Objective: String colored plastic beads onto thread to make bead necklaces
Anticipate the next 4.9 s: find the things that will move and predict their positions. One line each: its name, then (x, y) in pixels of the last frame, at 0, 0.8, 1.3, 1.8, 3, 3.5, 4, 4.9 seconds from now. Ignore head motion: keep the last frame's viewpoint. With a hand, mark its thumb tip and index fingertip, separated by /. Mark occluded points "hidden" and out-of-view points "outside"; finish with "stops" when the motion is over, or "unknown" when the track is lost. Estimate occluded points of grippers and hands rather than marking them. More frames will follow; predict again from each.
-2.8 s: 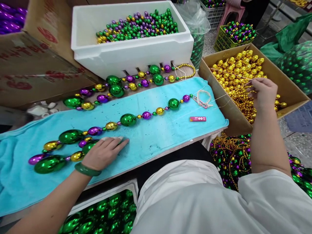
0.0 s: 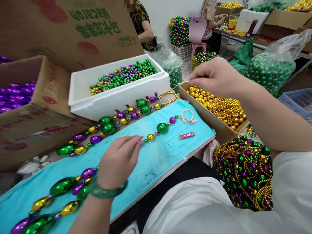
small gold bead strand: hidden (209, 111) (216, 93) (219, 51) (234, 103) (238, 105) (230, 100) (226, 103)
left hand: (140, 144)/(143, 138) (191, 102)/(193, 104) (221, 72)/(220, 79) outside (228, 94)/(231, 96) (234, 101)/(235, 100) (227, 100)/(226, 101) (223, 100)/(222, 101)

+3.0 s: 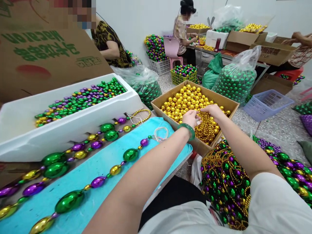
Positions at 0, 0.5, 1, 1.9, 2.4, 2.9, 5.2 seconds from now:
small gold bead strand: (204, 120) (208, 121) (200, 116) (197, 119) (200, 118) (201, 122) (245, 56)
left hand: (196, 111)/(198, 113) (205, 116)/(204, 116) (198, 116)/(197, 118) (194, 116)/(194, 118) (198, 114)/(197, 117) (197, 118)/(192, 116) (206, 112)/(207, 106)
right hand: (199, 108)/(204, 111) (202, 111)/(206, 111) (205, 116)/(198, 110) (201, 122)/(202, 122) (202, 118)/(203, 120) (206, 106)/(208, 107) unknown

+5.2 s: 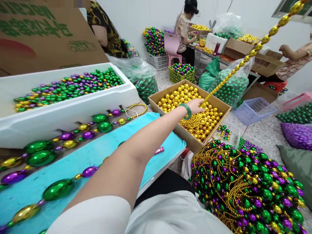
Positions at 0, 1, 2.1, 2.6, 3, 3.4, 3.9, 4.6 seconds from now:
small gold bead strand: (239, 66) (145, 83) (129, 100) (145, 133) (153, 151) (115, 181) (127, 166) (140, 149)
left hand: (201, 112)/(202, 106) (104, 51)/(129, 67) unknown

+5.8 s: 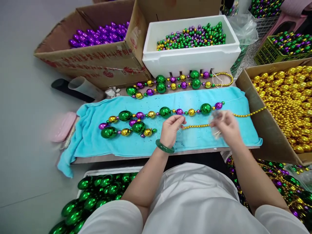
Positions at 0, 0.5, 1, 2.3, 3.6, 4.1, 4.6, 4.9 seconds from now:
small gold bead strand: (200, 126) (221, 123) (215, 123) (211, 124) (215, 123) (214, 124) (216, 124) (220, 121)
thread snips with white cord loop: (216, 121) (203, 132) (235, 102) (235, 107) stops
left hand: (185, 118)/(184, 119) (192, 125)/(192, 126) (187, 126)/(187, 126) (181, 122)/(181, 121) (172, 124)/(174, 125) (185, 124)/(185, 124) (188, 126)/(187, 126) (192, 129)/(193, 130)
right hand: (217, 118)/(219, 116) (201, 126)/(197, 130) (236, 105)/(234, 106) (247, 164)/(246, 167) (191, 131)/(193, 132) (186, 128)/(188, 129) (188, 127)/(188, 125) (190, 126)/(192, 128)

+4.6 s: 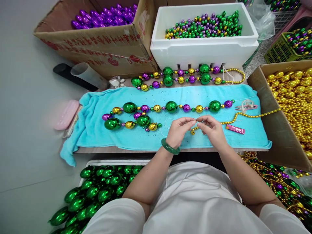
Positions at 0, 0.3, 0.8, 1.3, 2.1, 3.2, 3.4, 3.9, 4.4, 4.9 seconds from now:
small gold bead strand: (228, 122) (234, 120) (212, 124) (233, 120) (233, 120) (206, 125) (204, 126) (208, 123) (204, 123) (197, 123)
left hand: (197, 122)/(196, 122) (202, 126)/(202, 127) (202, 124)/(201, 124) (206, 121)/(205, 122) (202, 120)/(203, 121) (198, 122)/(198, 124) (199, 124)/(200, 126) (180, 119)/(178, 119) (174, 122)/(172, 123) (231, 120)/(234, 118)
right hand: (197, 124)/(197, 121) (200, 123)/(201, 125) (214, 114)/(214, 115) (205, 122)/(202, 124) (205, 119)/(205, 121) (213, 113)/(214, 115) (209, 112)/(212, 114) (232, 119)/(225, 117) (236, 119)/(232, 117) (235, 122)/(232, 118)

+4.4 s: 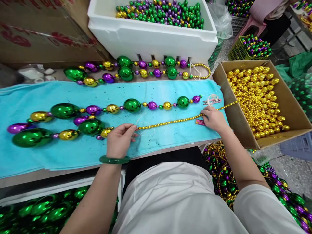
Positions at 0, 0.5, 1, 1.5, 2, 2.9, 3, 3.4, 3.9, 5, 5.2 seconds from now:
small gold bead strand: (173, 122) (164, 124) (155, 125) (158, 127) (160, 126) (160, 126) (159, 126) (158, 126) (177, 128) (170, 135) (170, 135)
short gold bead strand: hidden hidden (231, 105) (207, 118) (218, 112) stops
left hand: (137, 126)/(135, 127) (197, 117)/(200, 115) (188, 119)/(189, 122) (190, 120)/(191, 124) (189, 123)/(191, 127) (189, 123)/(191, 127) (188, 123)/(190, 127) (187, 126)/(190, 128) (153, 125)/(157, 121) (129, 145)/(133, 143) (129, 146)/(133, 142)
right hand: (204, 116)/(200, 114) (201, 118)/(199, 115) (210, 114)/(207, 111) (206, 111)/(206, 112) (192, 125)/(189, 114) (191, 125)/(188, 121) (197, 121)/(196, 120) (207, 118)/(207, 108) (201, 126)/(200, 126) (201, 129)/(202, 128) (202, 130)/(202, 128)

